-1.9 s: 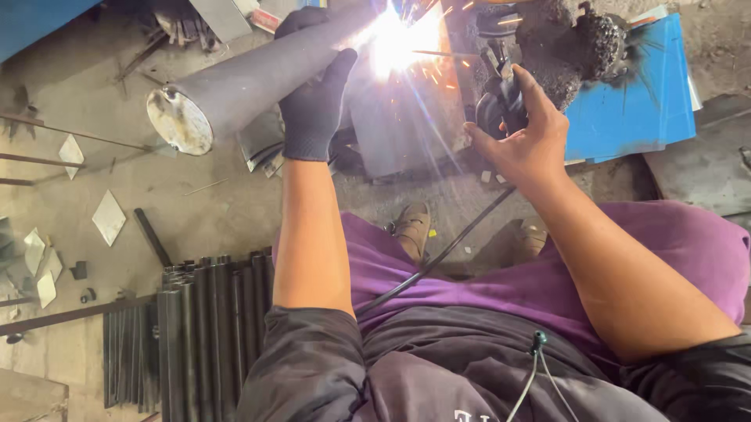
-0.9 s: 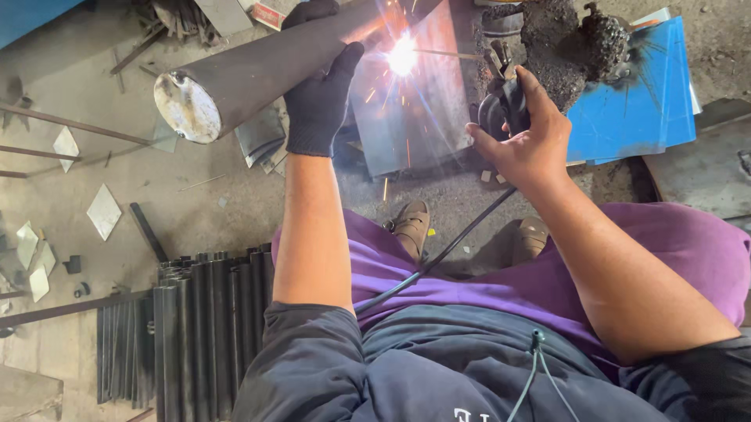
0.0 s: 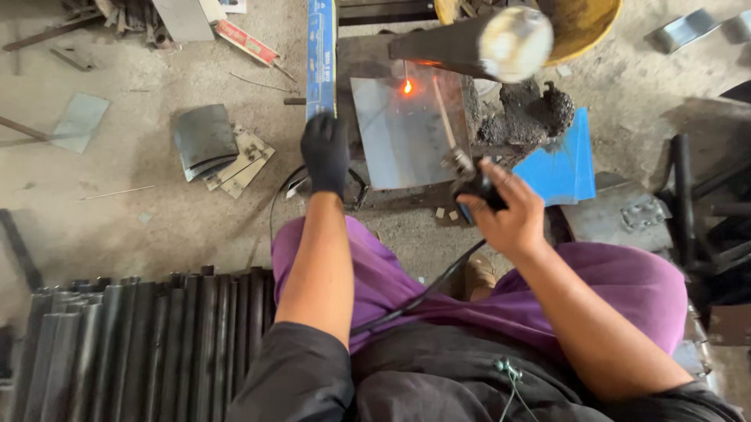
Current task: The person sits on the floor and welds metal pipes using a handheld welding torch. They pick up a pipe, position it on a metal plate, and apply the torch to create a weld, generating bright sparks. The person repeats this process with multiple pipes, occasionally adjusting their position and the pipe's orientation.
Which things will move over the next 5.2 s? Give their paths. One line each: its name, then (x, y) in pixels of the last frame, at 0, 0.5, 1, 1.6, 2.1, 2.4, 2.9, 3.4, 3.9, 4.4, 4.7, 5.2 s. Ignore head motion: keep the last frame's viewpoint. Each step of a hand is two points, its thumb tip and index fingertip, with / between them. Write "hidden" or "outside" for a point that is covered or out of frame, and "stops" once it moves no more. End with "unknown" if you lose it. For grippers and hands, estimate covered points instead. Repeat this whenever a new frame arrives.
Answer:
welding electrode holder with rod and cable: (474, 184) (411, 187) (411, 172) (416, 168) (414, 165) (417, 165) (415, 164) (416, 165) (418, 166) (411, 160) (413, 175) (415, 168)
left hand: (343, 114)/(335, 111) (332, 113)/(336, 115) (321, 112)/(327, 115) (324, 111)/(329, 112) (321, 112)/(327, 114) (322, 113)/(327, 115) (321, 113)/(326, 114) (319, 112)/(324, 115) stops
right hand: (462, 198)/(484, 164) (411, 202)/(413, 170) (414, 189)/(414, 158) (417, 184)/(421, 153) (417, 183)/(420, 150) (418, 183)/(420, 152) (418, 183)/(422, 150) (419, 183)/(425, 151) (420, 184)/(427, 151) (416, 181)/(419, 150) (418, 189)/(417, 161) (420, 183)/(419, 156)

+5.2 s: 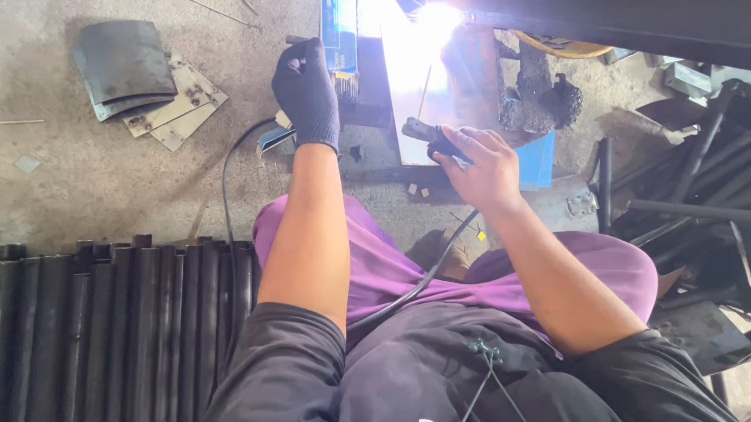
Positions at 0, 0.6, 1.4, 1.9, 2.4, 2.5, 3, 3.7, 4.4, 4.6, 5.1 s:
welding electrode holder with rod and cable: (437, 140) (438, 137) (526, 174) (705, 313) (620, 335) (620, 333) (603, 339) (609, 318) (595, 288) stops
dark steel pipe with capped end: (610, 21) (610, 21) (610, 21) (610, 21) outside outside outside hidden hidden hidden hidden
curved steel plate with tab: (444, 89) (444, 89) (444, 89) (444, 89) (415, 98) (438, 109) hidden hidden hidden hidden hidden
left hand: (314, 42)/(320, 48) (316, 41)/(322, 47) (301, 38)/(270, 27) (488, 58)/outside (462, 48)/(460, 26) (488, 45)/(484, 26) (715, 169)/(741, 128) (409, 147)/(405, 136) (409, 149)/(405, 138) (414, 154)/(410, 143) (416, 155)/(413, 147)
right hand: (438, 156)/(446, 127) (439, 153)/(447, 125) (511, 181)/(527, 156) (651, 277)/(638, 277) (547, 316)/(534, 331) (542, 316)/(532, 333) (525, 324)/(521, 341) (537, 303)/(533, 317) (505, 314)/(501, 318) (502, 315)/(497, 319) (511, 345)/(508, 349)

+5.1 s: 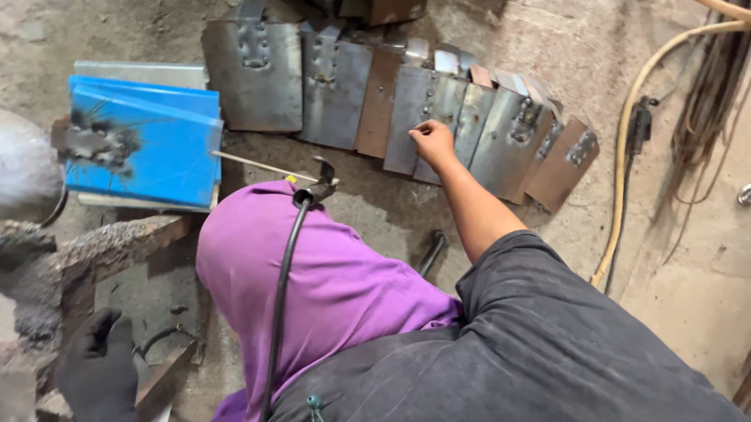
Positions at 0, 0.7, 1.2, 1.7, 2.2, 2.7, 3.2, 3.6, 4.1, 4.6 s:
curved steel plate with rusty tab: (512, 143) (514, 152) (487, 161) (162, 67) outside outside (12, 406) stops
left hand: (124, 322)/(114, 319) (130, 307)/(117, 301) (106, 324)/(88, 315) (93, 328)/outside outside outside outside outside (315, 400)/(309, 400) (289, 350)/(292, 349)
right hand: (412, 128)/(416, 129) (501, 118)/(513, 89) (495, 117)/(491, 109) (280, 38)/(269, 49) (112, 336)/(69, 327) (181, 295)/(154, 285) (217, 239)/(201, 229) (116, 350)/(98, 353) outside outside

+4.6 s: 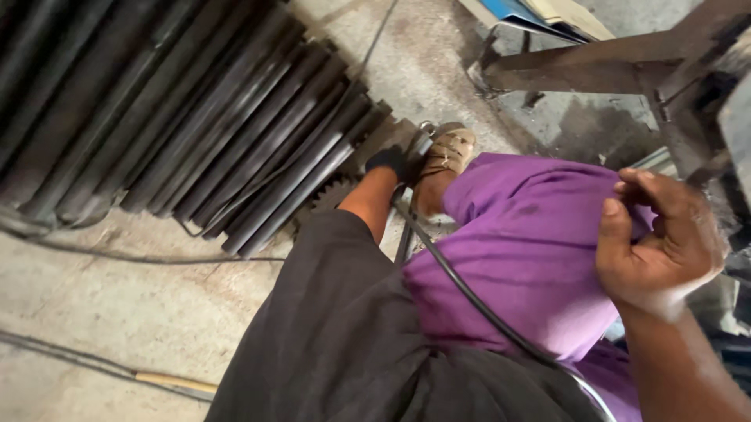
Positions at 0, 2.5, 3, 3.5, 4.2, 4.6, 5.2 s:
dark steel pipe: (413, 158) hidden outside outside outside outside outside
left hand: (415, 168)/(402, 154) outside outside outside outside outside outside

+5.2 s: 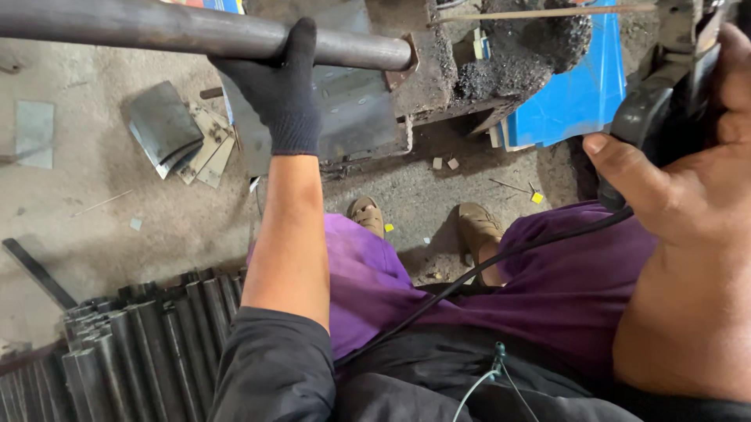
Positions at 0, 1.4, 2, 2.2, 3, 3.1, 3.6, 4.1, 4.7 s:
welding electrode holder with rod and cable: (663, 100) (635, 105) (639, 97) (632, 101) (573, 103) (564, 103) (570, 105) stops
dark steel pipe: (205, 32) (245, 43) (256, 44) (269, 49) (279, 44) (279, 46) (280, 45) (300, 43) (356, 41)
left hand: (306, 30)/(206, 30) (318, 23)/(224, 39) (319, 23)/(220, 41) (320, 24)/(227, 35) (318, 22)/(227, 37) (317, 20)/(228, 35) (321, 23)/(242, 28) (328, 21)/(242, 25) (324, 24)/(255, 20)
right hand: (584, 139)/(668, 44) (570, 137)/(638, 44) (574, 142)/(605, 96) (566, 144)/(594, 109) (518, 149)/(571, 89) (518, 150)/(565, 86) (522, 148)/(566, 99) (532, 156)/(576, 105) (516, 148)/(567, 92)

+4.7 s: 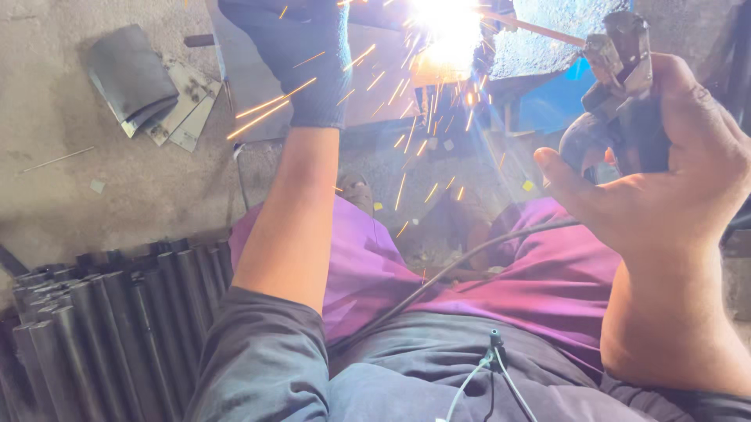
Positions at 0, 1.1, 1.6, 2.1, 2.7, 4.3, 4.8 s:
welding electrode holder with rod and cable: (617, 108) (627, 108) (623, 109) (635, 107) (695, 100) (479, 219) (479, 220)
dark steel pipe: (370, 12) (381, 18) (376, 15) (371, 12) (363, 4) outside outside
left hand: outside outside outside outside outside outside outside/(347, 1)
right hand: (548, 146)/(614, 92) (559, 154)/(626, 92) (550, 151)/(605, 109) (568, 154)/(615, 110) (629, 134)/(713, 66) (459, 229)/(479, 191) (460, 233)/(478, 194)

